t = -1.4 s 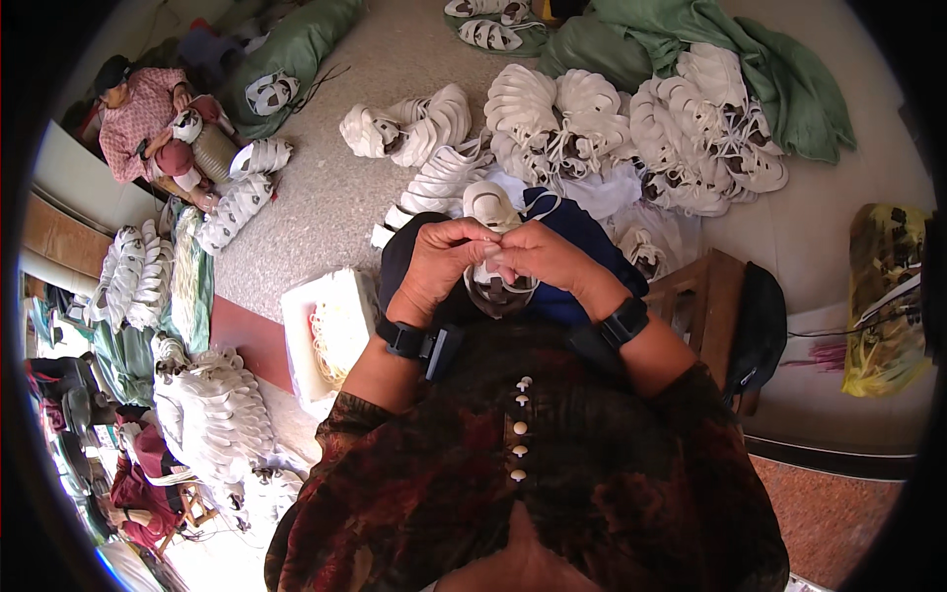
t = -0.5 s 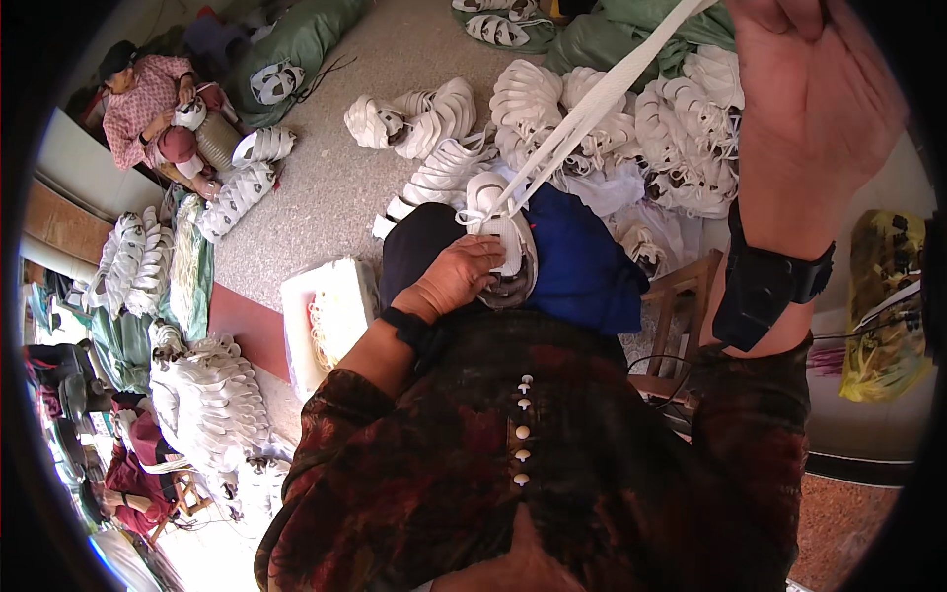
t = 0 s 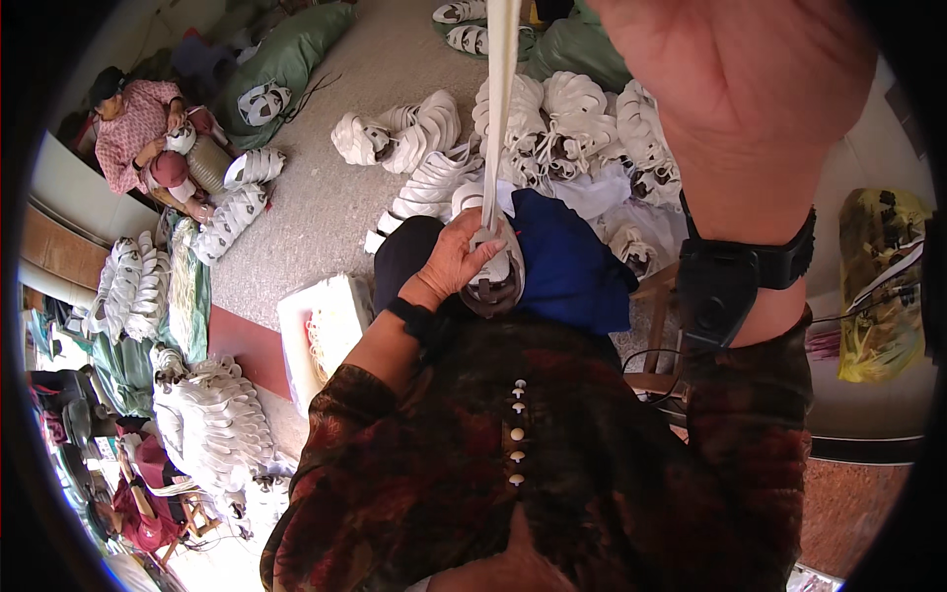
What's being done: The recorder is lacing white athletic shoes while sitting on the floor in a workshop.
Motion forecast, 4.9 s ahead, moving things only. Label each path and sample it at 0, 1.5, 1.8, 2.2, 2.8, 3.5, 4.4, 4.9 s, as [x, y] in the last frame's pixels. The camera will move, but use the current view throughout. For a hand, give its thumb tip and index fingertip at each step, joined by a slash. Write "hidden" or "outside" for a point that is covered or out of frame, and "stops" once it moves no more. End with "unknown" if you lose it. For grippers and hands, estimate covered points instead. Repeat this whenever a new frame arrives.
white athletic shoe: [493, 252] [484, 243] [484, 243] [482, 243] [477, 251] [481, 247] [476, 234] [488, 257]
white shoelace: [499, 96] [505, 303] [505, 303] [500, 298] [540, 332] [517, 349] [477, 324] [482, 243]
left hand: [502, 244]/[501, 222] [524, 276]/[503, 282] [522, 276]/[503, 283] [521, 272]/[502, 280] [558, 291]/[518, 303] [545, 322]/[518, 322] [499, 286]/[487, 284] [306, 353]/[317, 364]
right hand: [498, 102]/[481, 114] [502, 215]/[498, 211] [499, 216]/[494, 218] [483, 215]/[485, 222] [470, 232]/[485, 231] [496, 217]/[506, 227] [502, 249]/[507, 245] [662, 255]/[664, 265]

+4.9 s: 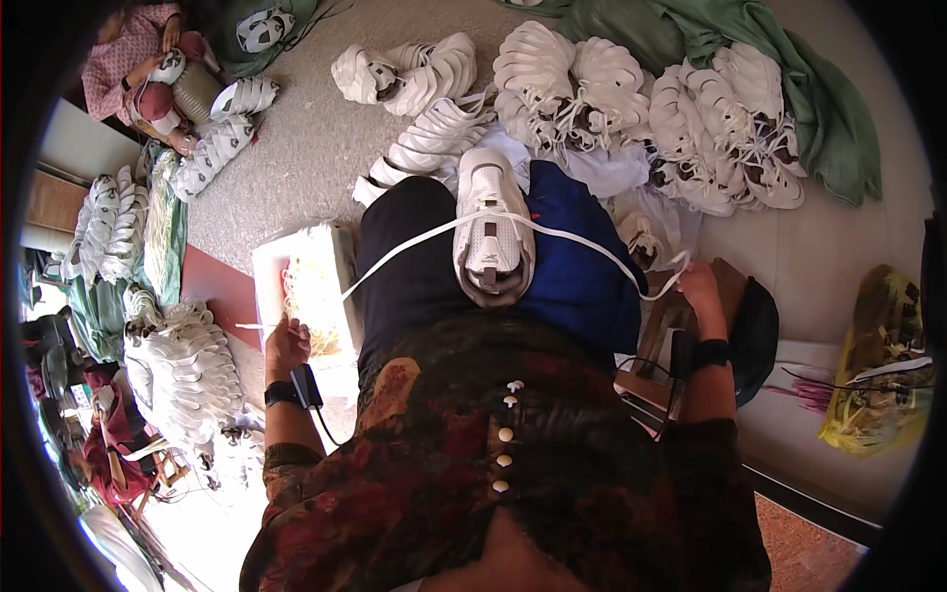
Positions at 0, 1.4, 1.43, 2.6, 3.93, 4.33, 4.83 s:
left hand: [282, 310]/[292, 323] [494, 210]/[487, 205] [491, 202]/[486, 198] [441, 209]/[439, 211] [294, 322]/[294, 329] [480, 225]/[478, 224] [484, 212]/[475, 213]
right hand: [679, 263]/[678, 273] [515, 228]/[516, 217] [515, 227]/[516, 217] [519, 206]/[519, 206] [710, 250]/[717, 258] [529, 220]/[543, 221] [520, 206]/[528, 205]

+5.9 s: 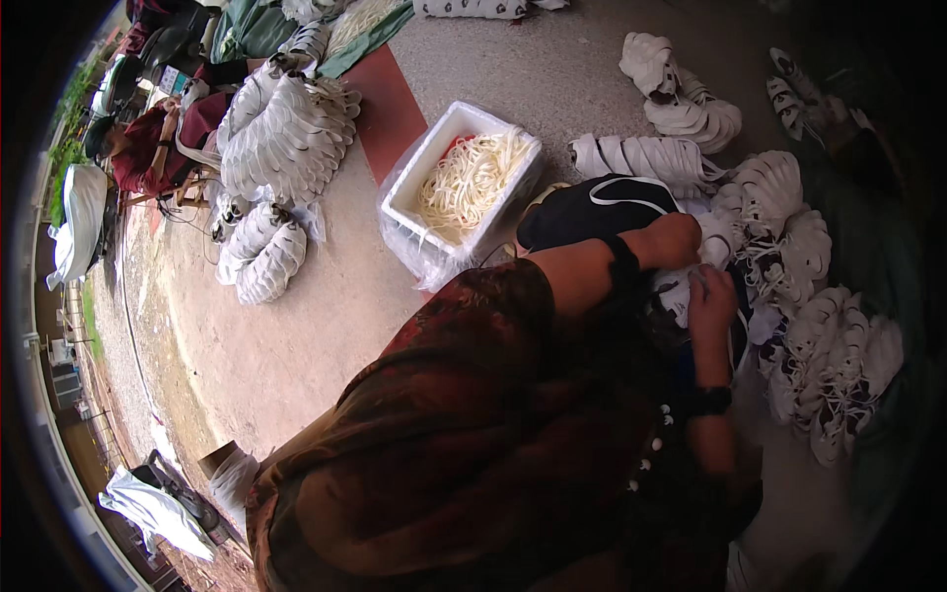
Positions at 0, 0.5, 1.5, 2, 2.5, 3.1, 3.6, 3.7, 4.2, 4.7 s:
white athletic shoe: [692, 271] [669, 269] [656, 261] [652, 263] [662, 271] [660, 269] [667, 272] [664, 275] [678, 280] [681, 281]
white shoelace: [636, 200] [690, 255] [710, 268] [698, 260] [720, 270] [700, 276] [742, 323] [727, 333] [719, 320] [715, 293]
left hand: [689, 257]/[683, 249] [677, 251]/[666, 247] [659, 249]/[664, 246] [661, 249]/[659, 245] [684, 272]/[682, 269] [529, 140]/[519, 142] [679, 242]/[684, 241] [691, 275]/[689, 268] [695, 260]/[684, 263] [486, 129]/[457, 152]
right hand: [692, 277]/[699, 266] [679, 274]/[689, 263] [666, 261]/[668, 263] [735, 270]/[727, 277] [760, 285]/[749, 289] [778, 413]/[769, 424] [786, 551]/[769, 543] [777, 558]/[761, 547] [779, 501]/[761, 503] [778, 488]/[767, 496]

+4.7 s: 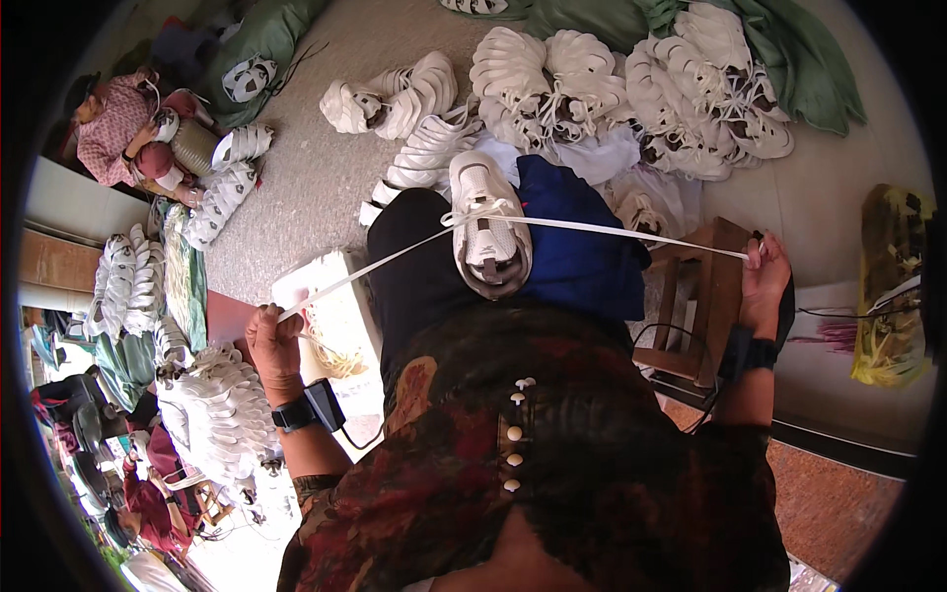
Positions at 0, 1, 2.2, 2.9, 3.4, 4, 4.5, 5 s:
left hand: [269, 305]/[272, 334] [461, 205]/[461, 204] [381, 225]/[373, 213] [467, 230]/[460, 220] [412, 247]/[412, 243] [282, 381]/[280, 378] [341, 304]/[342, 313] [469, 228]/[466, 227]
right hand: [770, 232]/[770, 248] [503, 204]/[503, 206] [601, 190]/[602, 183] [513, 216]/[507, 202] [555, 220]/[554, 215] [744, 207]/[742, 207] [660, 218]/[664, 224] [511, 210]/[520, 213]

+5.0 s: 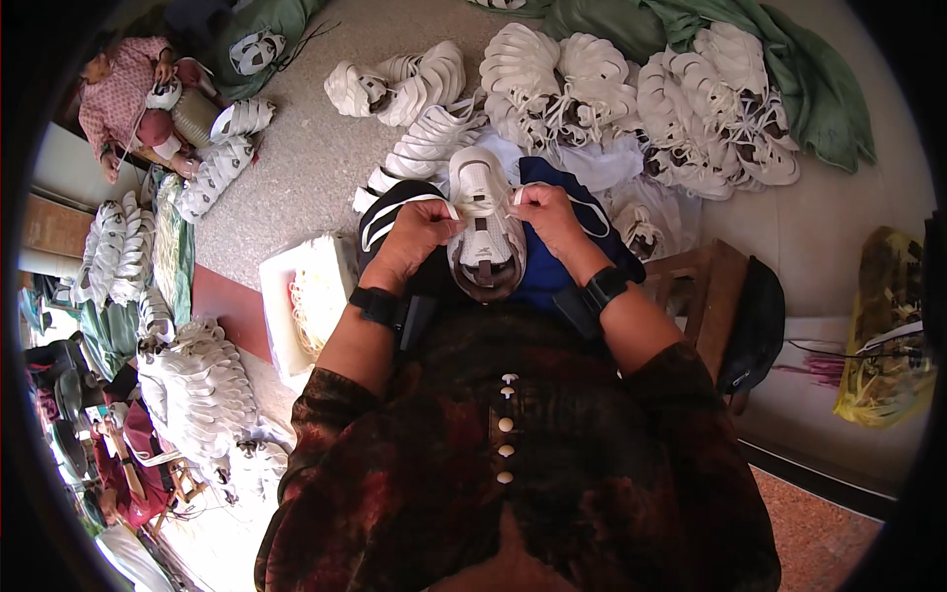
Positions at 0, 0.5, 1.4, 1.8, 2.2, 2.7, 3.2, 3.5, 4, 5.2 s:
white shoelace: [484, 209] [481, 206] [484, 207] [473, 204] [479, 202] [477, 201] [464, 200] [463, 199] [481, 218] [500, 214]
left hand: [466, 226]/[463, 224] [461, 225]/[458, 228] [468, 262]/[463, 260] [453, 216]/[451, 210] [454, 216]/[452, 211] [455, 210]/[449, 204] [458, 227]/[453, 225] [453, 232]/[455, 223] [476, 227]/[479, 220] [467, 229]/[460, 233]
right hand: [510, 211]/[520, 215] [500, 208]/[509, 207] [508, 223]/[514, 220] [475, 228]/[478, 226] [477, 230]/[479, 222] [473, 225]/[474, 219] [472, 227]/[475, 221] [474, 227]/[473, 226] [498, 222]/[501, 220] [542, 228]/[539, 231]

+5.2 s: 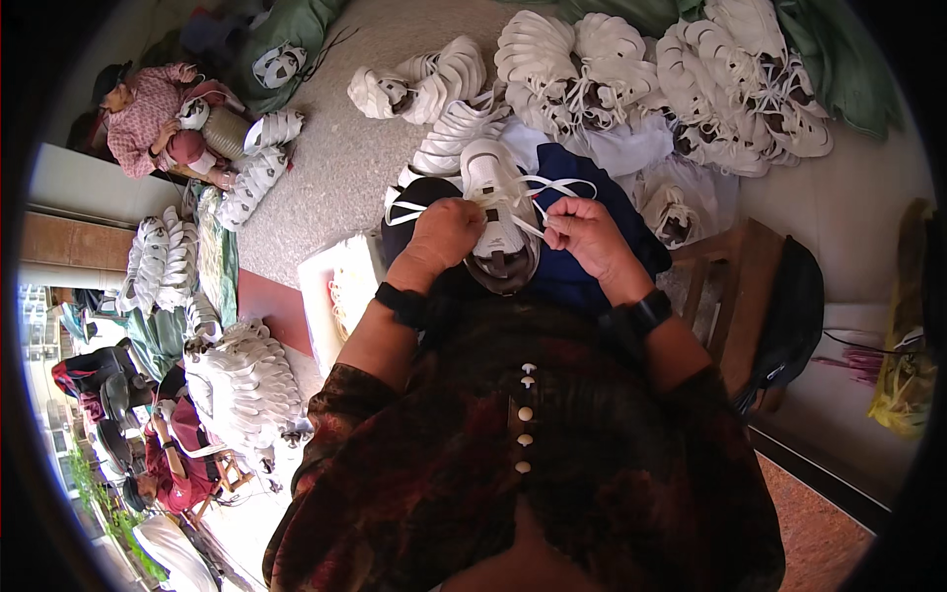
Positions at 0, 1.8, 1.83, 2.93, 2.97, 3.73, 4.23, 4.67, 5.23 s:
white athletic shoe: [496, 218] [504, 215] [504, 214] [492, 214] [491, 214] [495, 213] [503, 211] [503, 197] [497, 202]
white shoelace: [511, 204] [527, 200] [528, 199] [487, 199] [486, 199] [492, 197] [510, 210] [514, 204] [499, 192]
left hand: [479, 221]/[475, 226] [499, 220]/[496, 217] [497, 218]/[495, 216] [466, 229]/[472, 236] [466, 229]/[471, 235] [482, 225]/[481, 216] [493, 227]/[487, 218] [490, 220]/[486, 218] [487, 208]/[489, 209]
right hand: [553, 216]/[550, 219] [558, 214]/[555, 214] [558, 214]/[555, 214] [506, 219]/[506, 219] [506, 219]/[507, 220] [510, 219]/[508, 219] [522, 219]/[519, 216] [516, 217]/[516, 211] [507, 213]/[509, 206]

